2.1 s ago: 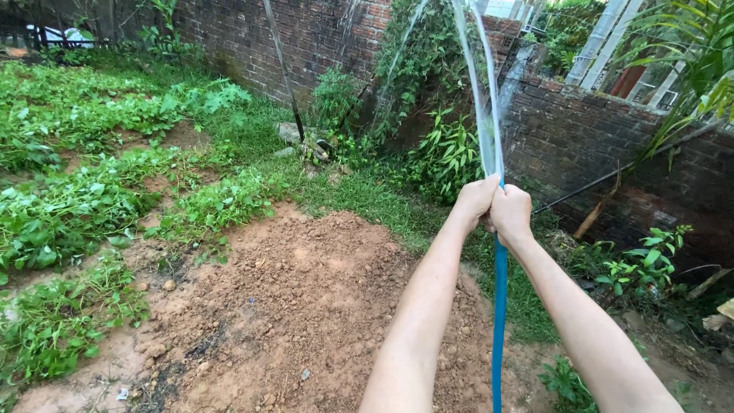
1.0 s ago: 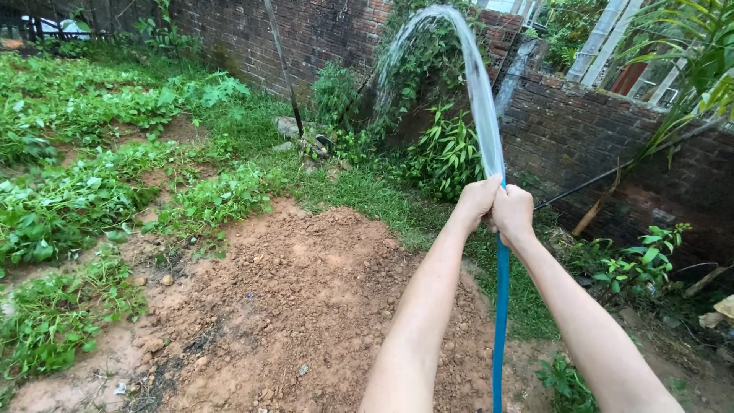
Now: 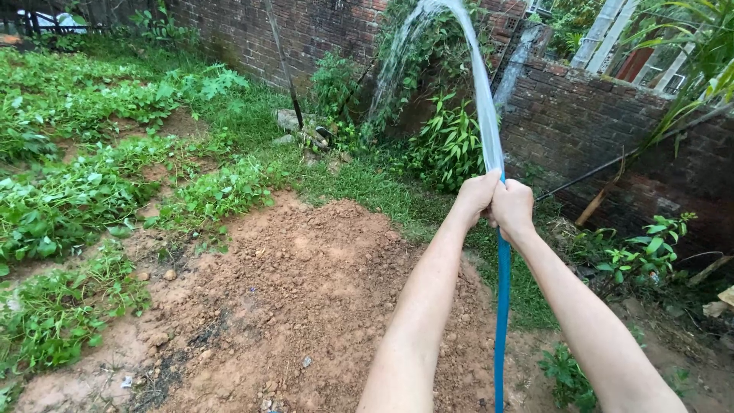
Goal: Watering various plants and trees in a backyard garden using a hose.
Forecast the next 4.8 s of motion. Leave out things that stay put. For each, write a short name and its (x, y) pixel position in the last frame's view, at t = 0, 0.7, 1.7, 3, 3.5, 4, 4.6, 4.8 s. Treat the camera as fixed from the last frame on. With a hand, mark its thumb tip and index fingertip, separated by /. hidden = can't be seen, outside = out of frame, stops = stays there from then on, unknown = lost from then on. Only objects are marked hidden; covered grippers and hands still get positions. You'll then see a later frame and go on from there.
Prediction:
blue garden hose: (503, 293) (503, 292) (497, 296) (492, 310) (493, 307) (476, 315) (419, 345) (408, 367)
left hand: (497, 168)/(503, 192) (495, 170)/(503, 192) (489, 174)/(495, 193) (487, 179)/(491, 196) (486, 179)/(491, 198) (461, 183)/(466, 202) (376, 228)/(384, 240) (369, 261)/(376, 269)
right hand: (495, 179)/(490, 195) (494, 181)/(490, 199) (488, 182)/(483, 199) (488, 188)/(481, 205) (486, 188)/(480, 205) (462, 192)/(458, 211) (381, 235)/(378, 250) (370, 268)/(364, 280)

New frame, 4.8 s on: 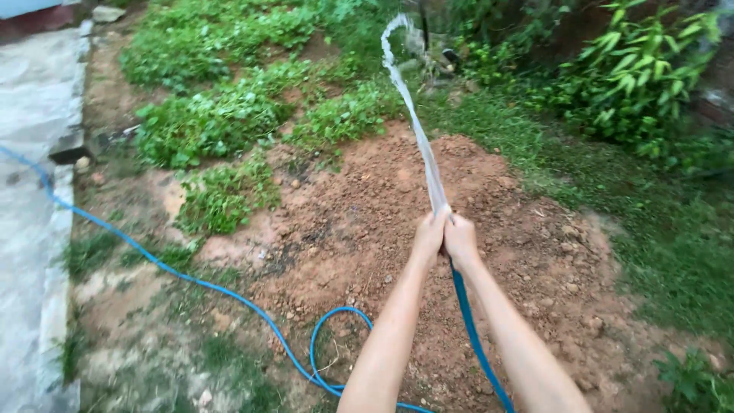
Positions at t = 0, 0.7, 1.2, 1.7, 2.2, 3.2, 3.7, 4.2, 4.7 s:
blue garden hose: (468, 319) (450, 366) (447, 365) (450, 366) (451, 368) (471, 364) (462, 357) (454, 352) (481, 355)
left hand: (445, 208)/(452, 217) (420, 289)/(428, 294) (408, 302)/(416, 307) (418, 303)/(426, 309) (420, 302)/(427, 308) (468, 292)/(471, 303) (453, 287)/(458, 297) (450, 284)/(453, 295) (498, 278)/(497, 287)
right hand: (446, 215)/(438, 227) (422, 293)/(412, 298) (411, 306)/(403, 317) (418, 307)/(409, 312) (422, 305)/(413, 316) (465, 297)/(452, 300) (450, 293)/(439, 297) (446, 291)/(436, 296) (496, 283)/(481, 284)

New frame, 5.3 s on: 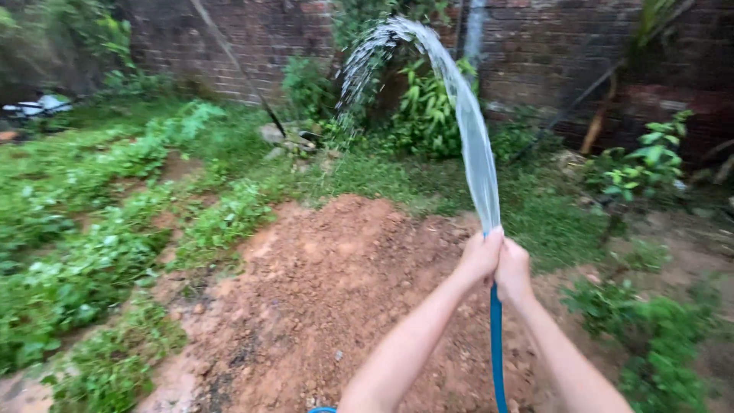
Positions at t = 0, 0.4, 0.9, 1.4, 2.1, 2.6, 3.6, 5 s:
blue garden hose: (497, 342) (522, 325) (555, 285) (560, 278) (555, 278) (548, 281) (544, 279) (539, 280)
left hand: (499, 228)/(501, 249) (529, 196)/(530, 222) (575, 117)/(573, 149) (576, 113)/(576, 142) (561, 116)/(562, 143) (551, 116)/(553, 144) (544, 116)/(546, 147) (534, 121)/(536, 148)
right hand: (500, 236)/(486, 247) (522, 206)/(515, 220) (560, 135)/(560, 152) (564, 129)/(561, 144) (552, 131)/(551, 146) (542, 129)/(538, 146) (538, 130)/(533, 147) (528, 132)/(526, 152)

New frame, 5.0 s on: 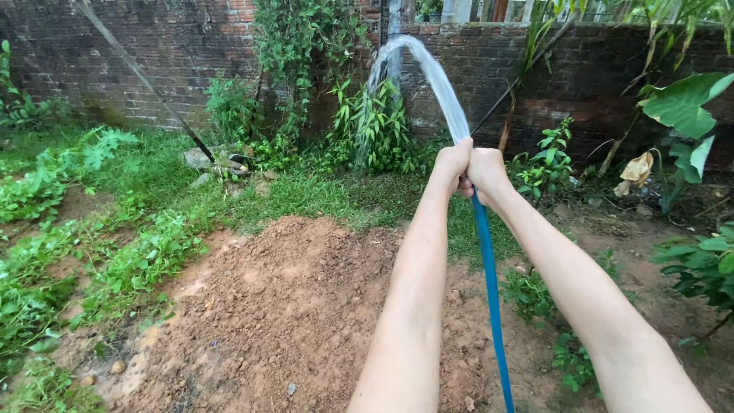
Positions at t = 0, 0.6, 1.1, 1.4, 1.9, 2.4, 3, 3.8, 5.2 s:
blue garden hose: (492, 285) (490, 286) (465, 283) (470, 288) (517, 345) outside outside outside outside
left hand: (468, 137)/(472, 162) (461, 145)/(466, 169) (431, 152)/(436, 173) (437, 152)/(443, 174) (511, 189)/(511, 216) (592, 313)/(593, 335) (565, 379)/(569, 395) (544, 362)/(550, 372) outside
right hand: (465, 148)/(465, 167) (458, 155)/(457, 173) (429, 162)/(429, 179) (436, 162)/(436, 178) (505, 200)/(502, 218) (584, 321)/(571, 332) (566, 383)/(552, 381) (538, 374)/(530, 362) outside

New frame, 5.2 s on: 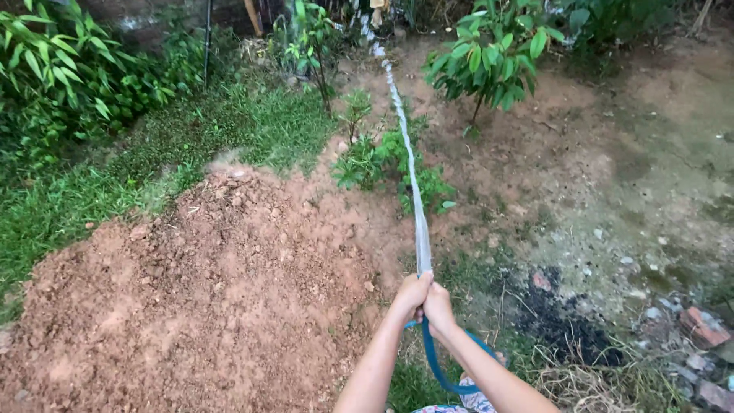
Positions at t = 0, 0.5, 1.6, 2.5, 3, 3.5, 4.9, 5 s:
blue garden hose: (434, 365) (432, 373) (447, 294) (458, 146) (474, 162) stops
left hand: (429, 269)/(430, 287) (436, 286)/(434, 303) (438, 223)/(439, 225) outside outside outside outside outside
right hand: (425, 277)/(417, 289) (430, 290)/(421, 300) (433, 227)/(425, 233) outside outside outside outside outside

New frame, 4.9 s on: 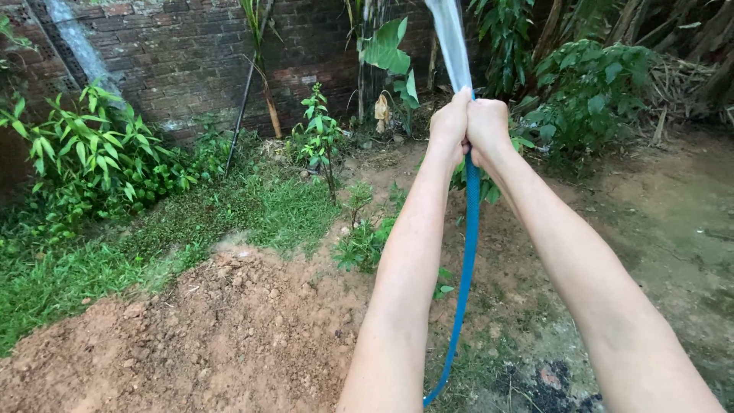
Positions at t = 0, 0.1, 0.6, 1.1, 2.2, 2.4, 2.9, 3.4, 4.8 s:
blue garden hose: (468, 270) (466, 269) (465, 267) (456, 270) (420, 256) (416, 256) (415, 259) (420, 260) (423, 264)
left hand: (466, 87)/(472, 111) (465, 87)/(473, 110) (458, 92)/(466, 116) (429, 94)/(440, 116) (374, 101)/(388, 118) (372, 100)/(384, 120) (370, 102)/(381, 122) (372, 105)/(385, 124) (375, 111)/(389, 135)
right hand: (464, 97)/(462, 115) (463, 99)/(460, 117) (458, 102)/(456, 119) (431, 104)/(430, 124) (377, 111)/(380, 128) (375, 111)/(379, 128) (372, 110)/(374, 129) (373, 114)/(376, 133) (377, 121)/(380, 143)

